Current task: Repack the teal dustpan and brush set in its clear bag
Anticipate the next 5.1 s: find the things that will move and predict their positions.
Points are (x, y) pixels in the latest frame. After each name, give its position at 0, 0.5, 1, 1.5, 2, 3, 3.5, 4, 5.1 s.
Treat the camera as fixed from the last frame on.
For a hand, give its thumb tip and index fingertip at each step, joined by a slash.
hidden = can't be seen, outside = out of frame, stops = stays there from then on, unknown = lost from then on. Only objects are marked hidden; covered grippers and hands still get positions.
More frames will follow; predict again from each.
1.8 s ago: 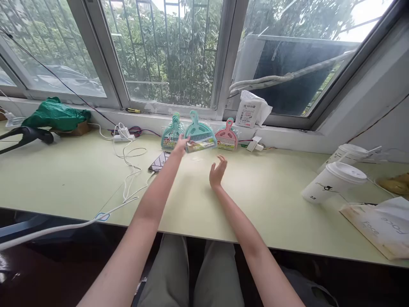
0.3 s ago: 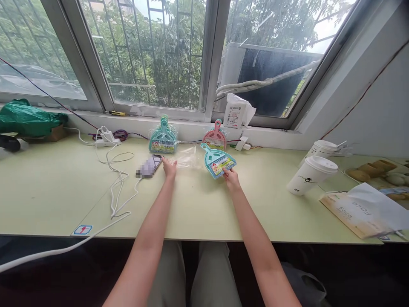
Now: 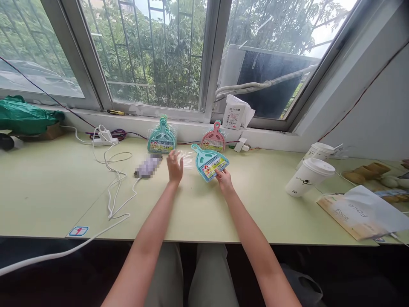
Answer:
teal dustpan: (209, 162) (206, 167) (215, 177) (223, 177) (214, 181) (205, 182) (204, 182) (220, 187) (218, 176)
teal brush with blue bristles: (208, 161) (207, 168) (213, 177) (221, 176) (212, 181) (240, 184) (236, 184) (218, 185) (216, 177)
colorful label card: (213, 167) (238, 169) (255, 176) stops
left hand: (182, 158)/(182, 152) (196, 164)/(197, 160) (203, 166)/(208, 163) (184, 165)/(186, 165) (208, 167)/(212, 170) (195, 170)/(196, 172) (194, 170)/(192, 175) (206, 176)/(207, 179) (211, 173)/(212, 169)
right hand: (215, 169)/(218, 166) (237, 168)/(229, 171) (214, 167)/(214, 169) (220, 168)/(221, 168) (211, 172)/(212, 173) (235, 177)/(237, 177) (232, 175)/(233, 175) (214, 178)/(216, 177) (219, 165)/(217, 166)

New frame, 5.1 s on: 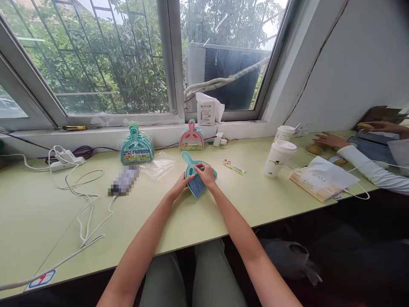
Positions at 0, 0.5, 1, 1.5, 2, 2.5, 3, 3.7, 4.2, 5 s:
teal dustpan: (199, 176) (179, 166) (178, 166) (182, 167) (188, 166) (188, 174) (194, 171) (187, 171) (187, 163) (188, 166)
teal brush with blue bristles: (197, 177) (180, 167) (178, 167) (181, 166) (186, 165) (187, 174) (193, 171) (186, 169) (187, 162) (187, 165)
clear plastic bag: (158, 167) (158, 167) (158, 167) (158, 167) (158, 167) (155, 169) (157, 170) (166, 163) (167, 147) (164, 152)
colorful label card: (234, 167) (212, 170) (206, 159) (187, 172) (192, 170) (193, 175) (198, 172) (189, 174) (191, 167) (192, 169)
left hand: (192, 174)/(193, 170) (176, 170)/(174, 165) (175, 169)/(172, 165) (183, 174)/(178, 166) (180, 167)/(181, 165) (160, 176)/(161, 173) (160, 174)/(162, 174) (174, 168)/(176, 168) (156, 164)/(142, 167) (160, 164)/(159, 159)
right hand: (198, 165)/(198, 165) (211, 168)/(210, 169) (208, 161)/(207, 159) (187, 174)/(188, 164) (193, 170)/(196, 167) (196, 175)/(197, 170) (200, 173)/(202, 168) (191, 173)/(194, 170) (192, 168)/(196, 166) (194, 168)/(197, 165)

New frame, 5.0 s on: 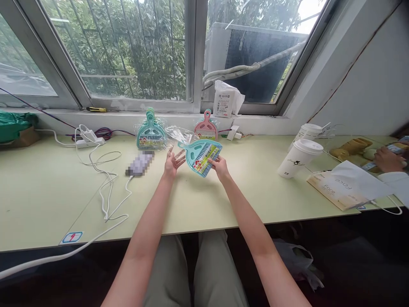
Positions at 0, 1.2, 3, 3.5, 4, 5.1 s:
teal dustpan: (201, 155) (203, 154) (178, 168) (203, 148) (208, 145) (206, 147)
teal brush with blue bristles: (201, 154) (202, 153) (178, 168) (203, 147) (208, 145) (206, 147)
clear plastic bag: (181, 138) (193, 139) (175, 168) (204, 150) (209, 149) (208, 150)
colorful label card: (206, 159) (206, 158) (189, 170) (207, 155) stops
left hand: (175, 151)/(173, 145) (191, 157)/(193, 154) (176, 152)/(190, 147) (184, 151)/(196, 151) (205, 159)/(205, 154) (202, 159)/(201, 155)
right hand: (207, 158)/(211, 156) (207, 158)/(210, 156) (191, 170)/(190, 166) (208, 157)/(210, 155) (212, 154)/(215, 152) (212, 155)/(213, 152)

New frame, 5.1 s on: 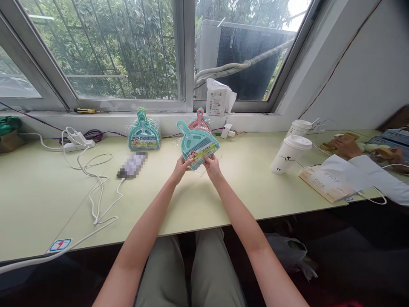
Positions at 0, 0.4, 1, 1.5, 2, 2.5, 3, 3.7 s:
teal dustpan: (198, 146) (198, 146) (184, 149) (191, 157) (195, 157) (201, 149) (197, 145) (198, 130)
teal brush with blue bristles: (198, 146) (198, 146) (184, 148) (191, 156) (195, 157) (201, 149) (197, 146) (198, 131)
clear plastic bag: (199, 149) (199, 149) (186, 151) (192, 159) (195, 159) (201, 151) (197, 147) (198, 131)
colorful label card: (201, 153) (201, 154) (187, 155) (192, 162) (197, 164) (201, 157) (197, 155) (197, 138)
left hand: (194, 159)/(193, 154) (195, 159)/(194, 154) (178, 158)/(179, 154) (183, 163)/(185, 161) (191, 169)/(189, 161) (195, 164)/(193, 158) (185, 158)/(179, 148) (186, 139)/(184, 132)
right hand: (204, 154)/(205, 151) (203, 153)/(206, 152) (210, 158)/(206, 149) (206, 155)/(206, 157) (207, 158)/(208, 155) (212, 157)/(217, 156) (209, 155)/(214, 153) (209, 138)/(209, 133)

